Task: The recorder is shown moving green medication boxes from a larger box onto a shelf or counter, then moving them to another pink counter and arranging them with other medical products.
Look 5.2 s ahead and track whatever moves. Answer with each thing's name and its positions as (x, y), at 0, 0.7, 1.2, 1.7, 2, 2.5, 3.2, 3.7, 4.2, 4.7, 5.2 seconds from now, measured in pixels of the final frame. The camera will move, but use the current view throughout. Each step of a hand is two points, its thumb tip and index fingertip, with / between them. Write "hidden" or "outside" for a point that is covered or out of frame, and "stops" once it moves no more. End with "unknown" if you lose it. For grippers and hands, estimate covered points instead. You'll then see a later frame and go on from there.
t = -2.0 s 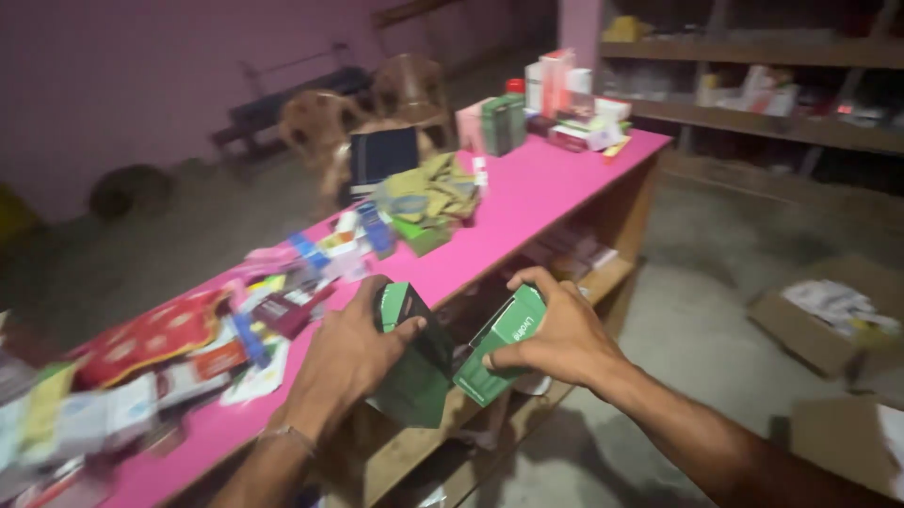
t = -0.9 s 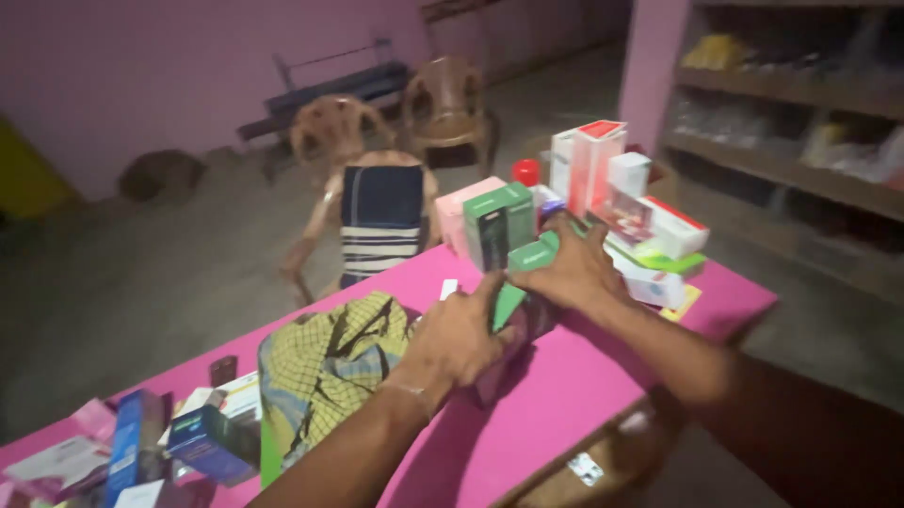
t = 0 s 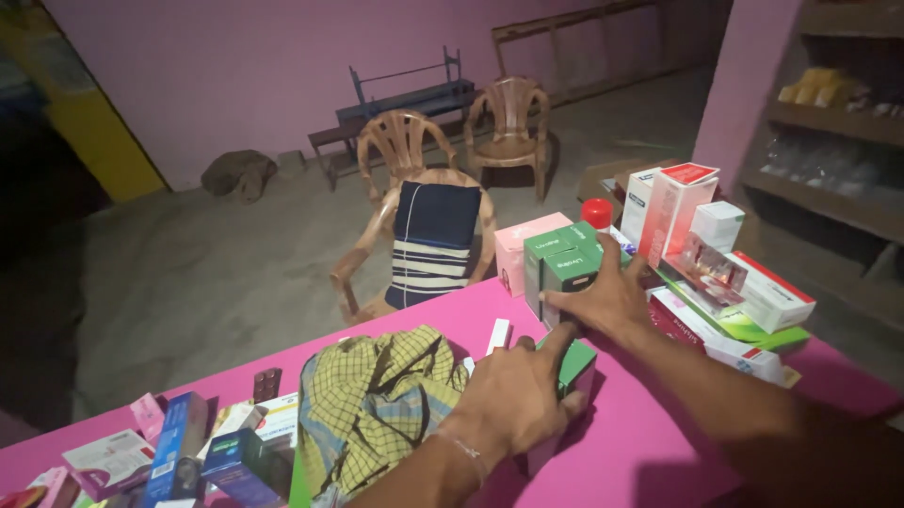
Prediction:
green Livoline medicine box: (571, 279) (559, 286) (559, 286) (559, 286) (559, 286) (559, 286) (574, 295) (565, 292) (561, 304) (556, 291) (558, 284)
pair of green Livoline medicine boxes: (562, 395) (601, 356) (610, 340) (606, 338) (605, 334) (610, 334) (625, 330) (617, 329) (621, 332) (619, 323) (610, 316)
left hand: (580, 399)/(565, 322) (606, 375)/(612, 300) (585, 390)/(542, 330) (595, 384)/(556, 346) (590, 379)/(555, 367) (536, 355)/(545, 363) (600, 278)/(628, 255) (602, 285)/(606, 265) (626, 280)/(580, 258) (555, 252)/(524, 255) (611, 343)/(550, 294)
right hand: (548, 297)/(608, 230) (562, 433)/(602, 350) (578, 391)/(647, 348) (579, 385)/(631, 341) (588, 384)/(630, 357) (574, 376)/(627, 344) (577, 371)/(671, 336) (573, 373)/(667, 341) (574, 378)/(663, 342) (576, 373)/(656, 337) (583, 378)/(640, 325)

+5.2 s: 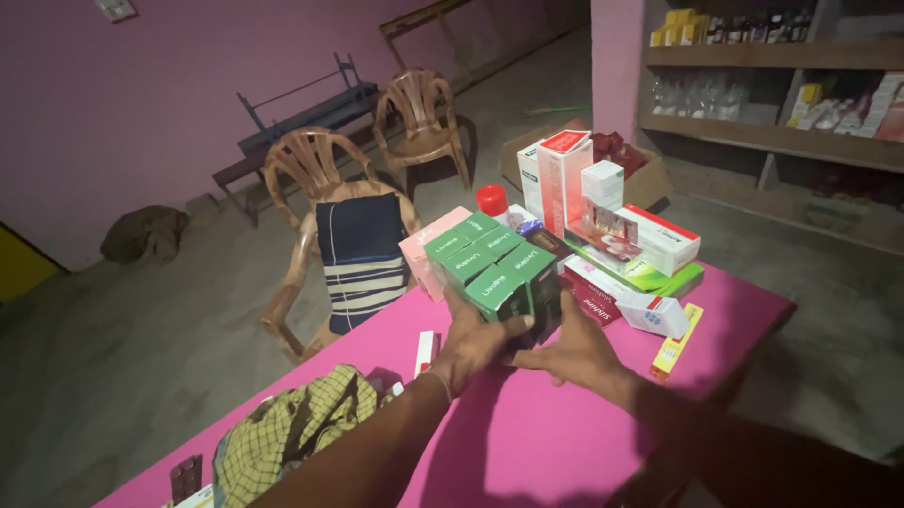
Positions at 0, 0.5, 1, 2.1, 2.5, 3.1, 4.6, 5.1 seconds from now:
pair of green Livoline medicine boxes: (513, 294) (519, 291) (516, 290) (535, 312) hidden hidden hidden hidden
left hand: (527, 316)/(464, 282) (529, 337)/(484, 303) (523, 335)/(480, 320) (393, 488)/(386, 467) unknown
right hand: (508, 359)/(552, 290) (534, 354)/(551, 292) (543, 340)/(560, 284) (406, 465)/(411, 437) outside unknown

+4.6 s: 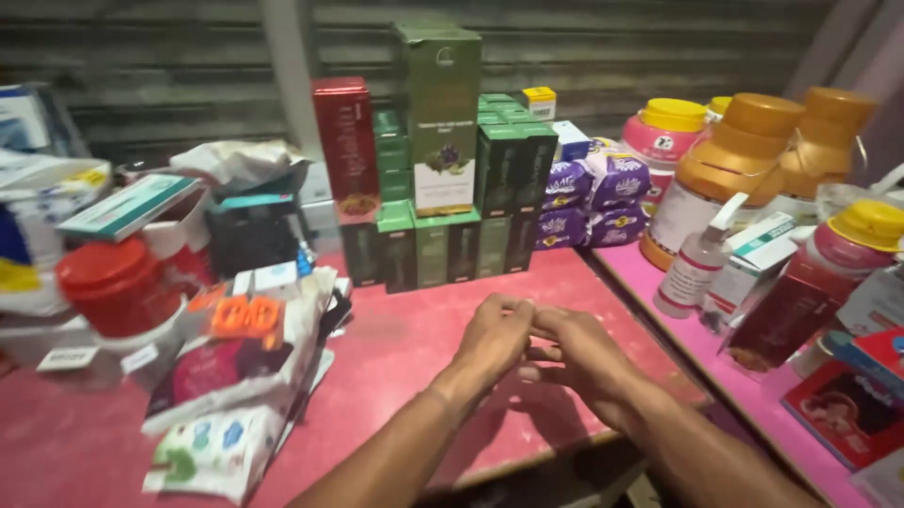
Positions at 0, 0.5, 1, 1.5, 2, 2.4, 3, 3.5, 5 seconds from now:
pair of green Livoline medicine boxes: (516, 171) (516, 171) (522, 166) (522, 162) (532, 191) (529, 215) (551, 272) (533, 265) hidden
left hand: (531, 302)/(530, 305) (489, 212)/(462, 201) (520, 175)/(479, 157) (495, 147)/(481, 182) (514, 187)/(522, 186) (514, 196)/(528, 204) (537, 243)/(548, 261) (525, 239)/(534, 270) unknown
right hand: (538, 309)/(514, 316) (499, 221)/(494, 222) (526, 129)/(525, 143) (525, 141)/(529, 138) (543, 173)/(549, 167) (533, 190)/(541, 188) (559, 236)/(552, 249) (542, 235)/(542, 251) unknown

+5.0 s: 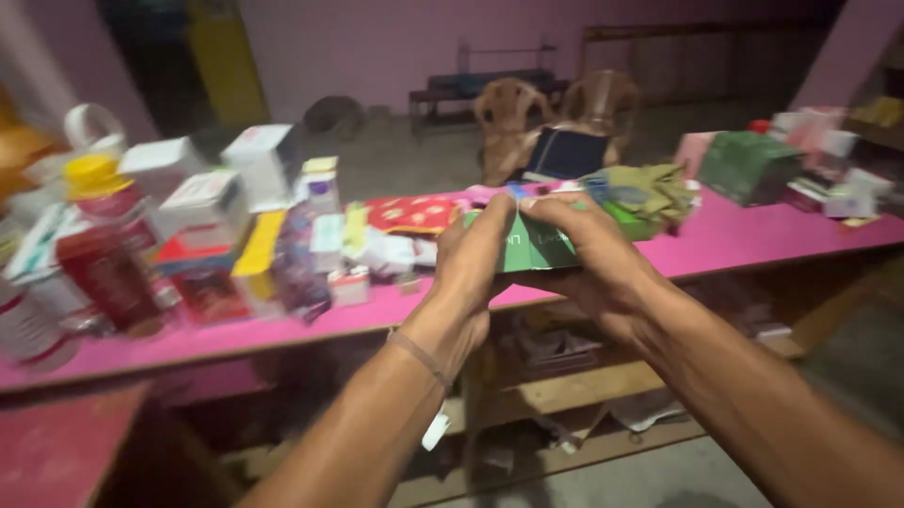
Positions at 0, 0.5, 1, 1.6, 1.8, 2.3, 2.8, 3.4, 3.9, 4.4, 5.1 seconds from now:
pair of green Livoline medicine boxes: (530, 240) outside outside (894, 141) (856, 141) (820, 137) (822, 138) (844, 140) (844, 140) hidden hidden
left hand: (502, 201)/(512, 214) (894, 153)/(881, 176) outside (886, 121)/(884, 142) (851, 124)/(846, 136) (808, 131)/(813, 148) (815, 130)/(815, 150) (815, 114)/(776, 139) (797, 127)/(759, 146) (817, 209)/(771, 214) (664, 395)/(593, 407)
right hand: (534, 200)/(527, 205) outside outside outside/(892, 123) (866, 124)/(844, 130) (825, 134)/(804, 144) (822, 136)/(793, 151) (853, 104)/(841, 105) (826, 114)/(795, 134) (828, 200)/(789, 230) (666, 406)/(623, 454)

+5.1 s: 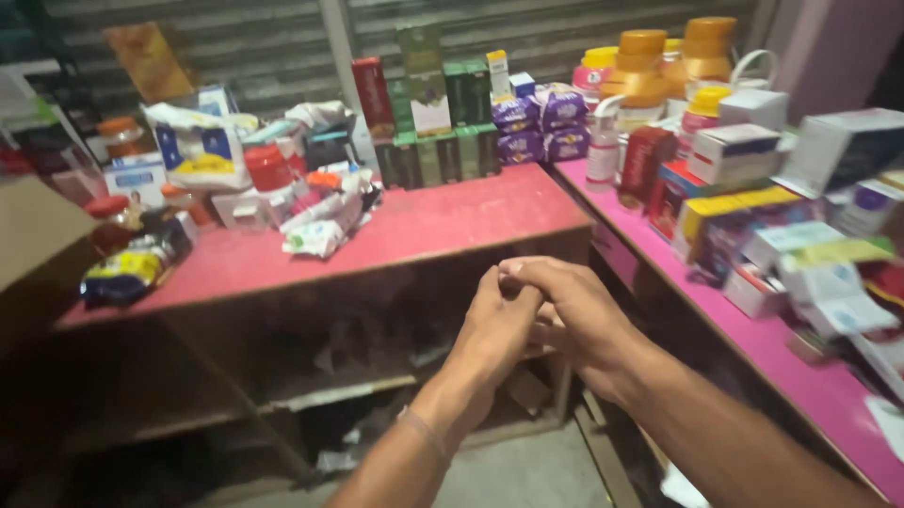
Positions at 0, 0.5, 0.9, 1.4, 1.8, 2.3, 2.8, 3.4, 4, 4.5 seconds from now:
pair of green Livoline medicine boxes: (469, 97) (469, 97) (469, 97) (469, 97) (455, 36) (464, 50) (474, 65) (476, 67) (517, 82) (527, 114)
left hand: (536, 281)/(531, 272) (519, 174)/(518, 176) (490, 136)/(497, 142) (477, 103)/(462, 92) (486, 101)/(477, 69) (474, 93)/(472, 64) (474, 106)/(482, 74) (478, 112)/(483, 83) (517, 119)/(517, 84) (526, 138)/(530, 99)
right hand: (519, 265)/(500, 267) (509, 164)/(502, 174) (480, 128)/(477, 137) (468, 93)/(463, 101) (493, 96)/(498, 69) (481, 101)/(491, 76) (489, 91)/(502, 86) (488, 100)/(494, 96) (519, 100)/(522, 97) (530, 118)/(536, 120)

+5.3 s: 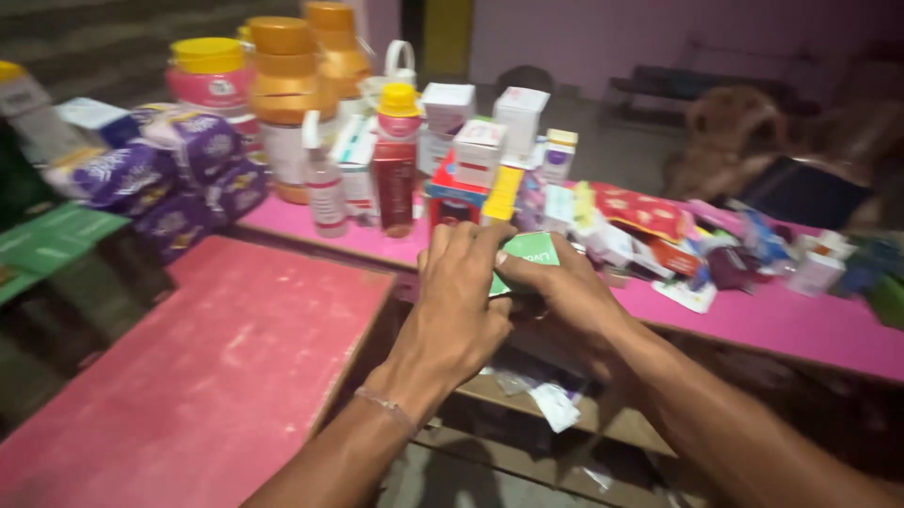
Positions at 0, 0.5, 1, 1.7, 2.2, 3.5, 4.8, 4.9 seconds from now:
pair of green Livoline medicine boxes: (506, 268) outside outside outside outside outside outside outside
left hand: (503, 302)/(511, 228) outside outside outside outside outside outside outside
right hand: (501, 256)/(503, 244) outside outside outside outside outside outside outside

